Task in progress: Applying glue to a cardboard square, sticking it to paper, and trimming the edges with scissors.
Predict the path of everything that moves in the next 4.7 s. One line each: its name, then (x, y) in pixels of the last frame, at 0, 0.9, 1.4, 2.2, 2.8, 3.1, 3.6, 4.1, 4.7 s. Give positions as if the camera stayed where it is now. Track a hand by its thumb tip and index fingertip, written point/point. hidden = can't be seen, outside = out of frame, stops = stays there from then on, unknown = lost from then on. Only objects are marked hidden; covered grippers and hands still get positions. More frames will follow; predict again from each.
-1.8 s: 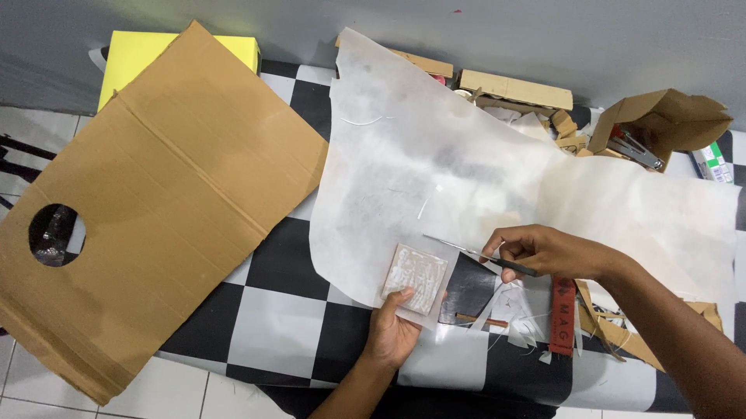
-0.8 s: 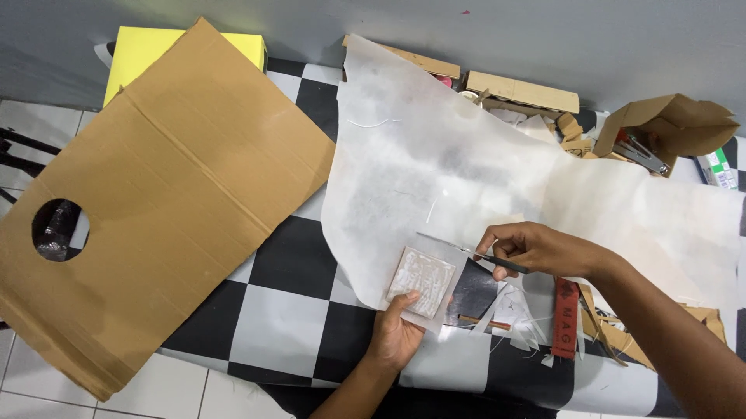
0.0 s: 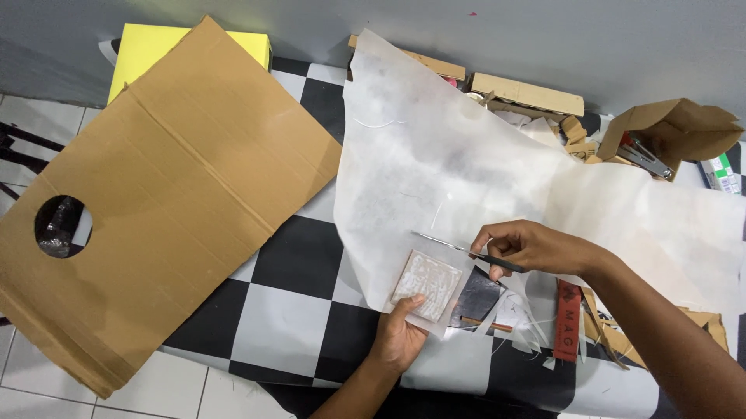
black-handled scissors: (470, 253) (464, 251) (495, 245) (498, 259) (519, 163) (519, 159) (730, 277) (698, 307) (616, 300)
glued cardboard square with paper backing: (425, 286) (427, 287) (423, 285) (415, 282) (376, 290) (364, 285) (419, 255) (431, 259) (427, 260)
large translucent white paper sheet: (499, 196) (498, 196) (502, 194) (509, 200) (525, 209) (522, 213) (566, 240) (574, 260) (569, 258)
left hand: (421, 296)/(417, 263) (422, 297)/(415, 260) (418, 294)/(419, 268) (411, 284)/(395, 252) (371, 290)/(370, 267) (361, 282)/(358, 255) (414, 250)/(412, 232) (428, 255)/(426, 238) (427, 256)/(423, 237)
right hand: (489, 277)/(472, 264) (484, 276)/(468, 259) (491, 297)/(484, 267) (458, 282)/(474, 267) (516, 186)/(526, 153) (517, 176)/(525, 155) (671, 291)/(699, 275) (660, 318)/(682, 304) (580, 326)/(596, 292)

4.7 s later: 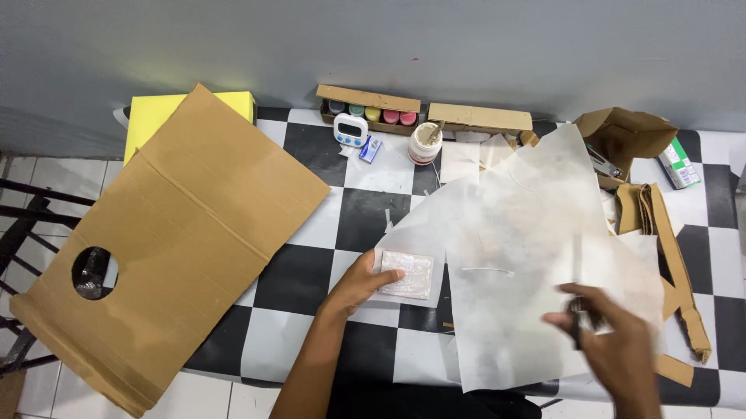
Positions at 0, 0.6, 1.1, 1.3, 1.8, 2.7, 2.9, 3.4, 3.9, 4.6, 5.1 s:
black-handled scissors: (577, 297) (468, 303) (475, 265) (476, 259) (472, 250) (475, 272) (488, 278) (478, 259) (484, 263) (473, 255) (458, 248)
glued cardboard square with paper backing: (406, 275) (406, 274) (412, 281) (412, 282) (404, 259) (387, 259) (386, 259) (385, 260) (381, 263) (377, 266) (368, 263)
large translucent white paper sheet: (530, 262) (525, 260) (526, 261) (529, 265) (527, 265) (509, 252) (509, 249) (490, 258) (485, 251) (477, 245) (472, 253)
left hand: (403, 271)/(403, 254) (401, 269)/(399, 249) (407, 276)/(408, 253) (406, 274)/(411, 253) (405, 269)/(396, 240) (384, 266)/(372, 241) (382, 265)/(373, 239) (378, 268)/(371, 238) (373, 268)/(365, 239) (370, 272)/(362, 242) (362, 269)/(358, 250)
right hand: (546, 323)/(560, 290) (461, 326)/(455, 328) (440, 291)/(454, 279) (435, 279)/(456, 273) (427, 262)/(449, 255) (470, 299)/(461, 288) (498, 308)/(486, 303) (490, 290)/(472, 285) (486, 301)/(470, 281) (481, 294)/(462, 271) (465, 281)/(458, 267)

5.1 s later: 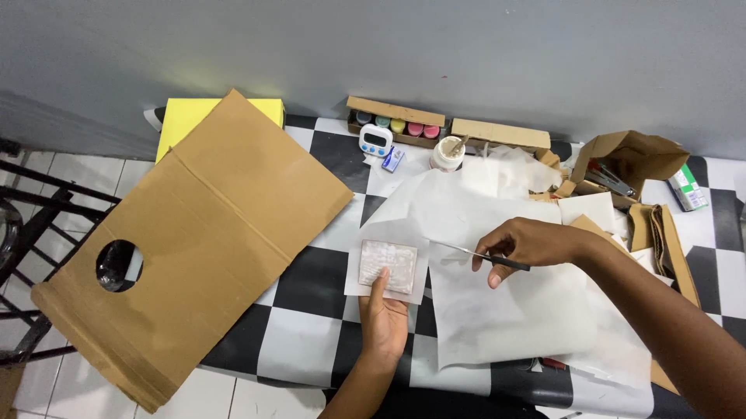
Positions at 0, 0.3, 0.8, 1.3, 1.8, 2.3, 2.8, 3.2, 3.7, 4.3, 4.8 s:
black-handled scissors: (479, 255) (464, 272) (462, 280) (461, 305) (463, 279) (494, 263) (459, 384) (445, 396) (433, 378) stops
glued cardboard square with paper backing: (388, 267) (385, 272) (414, 312) (433, 350) (442, 315) (459, 301) stops
large translucent white paper sheet: (490, 262) (480, 262) (486, 257) (500, 267) (483, 226) (482, 233) stops
left hand: (384, 271)/(379, 254) (381, 279)/(381, 264) (309, 317)/(369, 268) (439, 248)/(443, 239) (371, 249)/(367, 240) (374, 277)/(353, 251) (413, 339)/(412, 331) (410, 330)/(411, 340) (409, 336)/(412, 343) (412, 335)/(417, 340) (412, 336)/(418, 344)
right hand: (487, 286)/(478, 274) (464, 304)/(458, 289) (433, 307)/(438, 300) (447, 336)/(453, 324) (452, 303)/(455, 295) (479, 294)/(491, 262) (447, 407)/(454, 414) (428, 408)/outside (414, 386)/(428, 405) (413, 384)/(421, 397) (412, 384)/(423, 398)

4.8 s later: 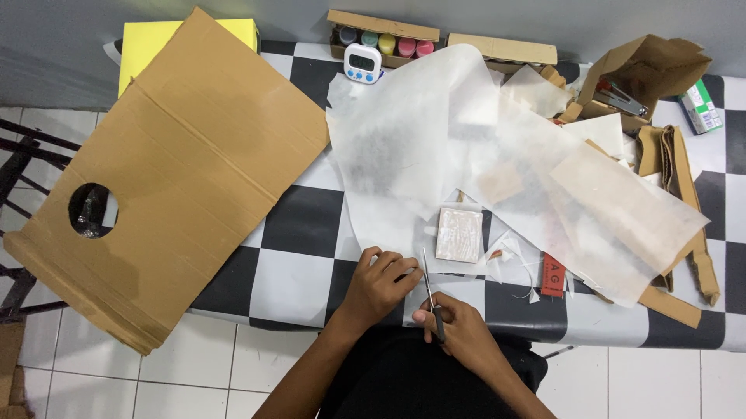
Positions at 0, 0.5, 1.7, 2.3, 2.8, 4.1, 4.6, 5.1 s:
black-handled scissors: (431, 299) (431, 299) (430, 292) (431, 283) (431, 278) (428, 266) (427, 262) (428, 260)
left hand: (410, 264)/(417, 271) (414, 265)/(421, 268) (414, 269)/(419, 274) (418, 271)/(420, 276) (421, 278)/(422, 277) stops
right hand: (412, 311)/(423, 324) (412, 309)/(421, 322) (410, 303)/(422, 316) (412, 296)/(423, 309) (411, 288)/(420, 301) (409, 278)/(424, 292) (407, 273)/(425, 289) (410, 274)/(434, 290)

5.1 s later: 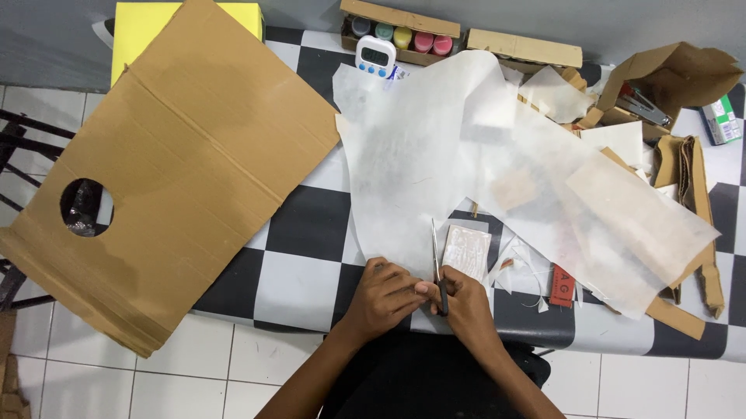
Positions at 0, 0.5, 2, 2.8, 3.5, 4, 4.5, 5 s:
black-handled scissors: (437, 269) (464, 296) (461, 233) (486, 237) (459, 241) (531, 222) (613, 181) (607, 192)
glued cardboard square with paper backing: (466, 253) (454, 256) (454, 256) (454, 256) (455, 268) (487, 273) (458, 221) (458, 228)
left hand: (427, 293)/(423, 291) (412, 265)/(413, 260) (407, 218)/(405, 217) (399, 217)/(401, 215) (431, 245)/(430, 218) (482, 281)/(461, 222) (453, 217)/(442, 211) (450, 220)/(438, 216)
right hand: (418, 282)/(442, 300) (443, 329)/(445, 304) (485, 251)/(475, 233) (498, 271)/(494, 247) (461, 264)/(459, 232) (488, 259)/(496, 239) (575, 203)/(620, 177) (575, 208)/(591, 188)

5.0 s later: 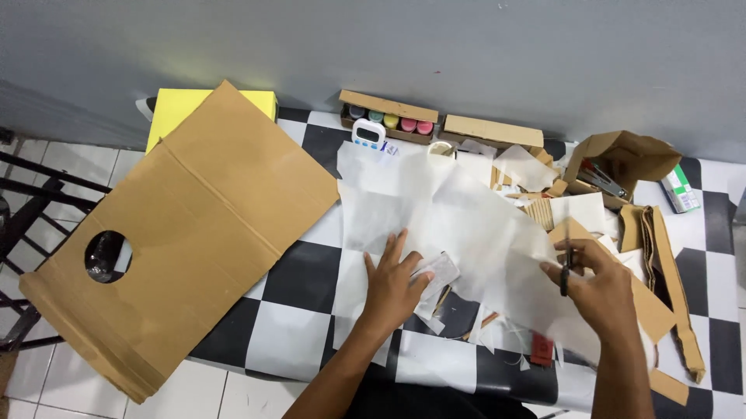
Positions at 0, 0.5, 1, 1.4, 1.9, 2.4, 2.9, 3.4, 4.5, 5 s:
black-handled scissors: (568, 254) (440, 231) (430, 224) (483, 249) (490, 266) (414, 326) (426, 273) (521, 232) (529, 222) (499, 263)
glued cardboard square with paper backing: (431, 283) (405, 293) (423, 298) (336, 263) (253, 242) (359, 253) (318, 251) (317, 252) (322, 253) (376, 260)
large translucent white paper sheet: (466, 239) (433, 276) (421, 309) (365, 237) (293, 211) (296, 214) (276, 214) stops
red ruler: (542, 347) (542, 347) (542, 347) (542, 347) (542, 347) (542, 347) (542, 347) (559, 295) (580, 324) (576, 324)
small brown cardboard square: hidden (497, 249) (497, 249) (497, 249) (497, 249) (497, 249) (506, 234) hidden hidden hidden
bunch of white paper trimmings: (499, 333) (499, 333) (499, 333) (499, 333) (499, 333) (498, 309) (517, 292) hidden (563, 254) (549, 243)
long narrow cardboard strip: hidden (550, 280) (550, 280) (550, 280) (550, 280) (550, 280) (550, 280) (583, 303) (604, 312) (601, 313)
left hand: (429, 274)/(419, 271) (403, 286)/(402, 268) (409, 287)/(410, 274) (328, 263)/(329, 257) (246, 248)/(222, 238) (346, 251)/(350, 242) (311, 248)/(300, 238) (310, 250)/(301, 237) (313, 252)/(309, 237) (369, 257)/(360, 248)
right hand: (540, 267)/(555, 249) (422, 247)/(431, 224) (422, 246)/(438, 218) (460, 261)/(468, 240) (481, 287)/(500, 274) (412, 349)/(410, 326) (416, 286)/(421, 273) (520, 229)/(525, 219) (514, 236)/(522, 227) (488, 297)/(494, 282)

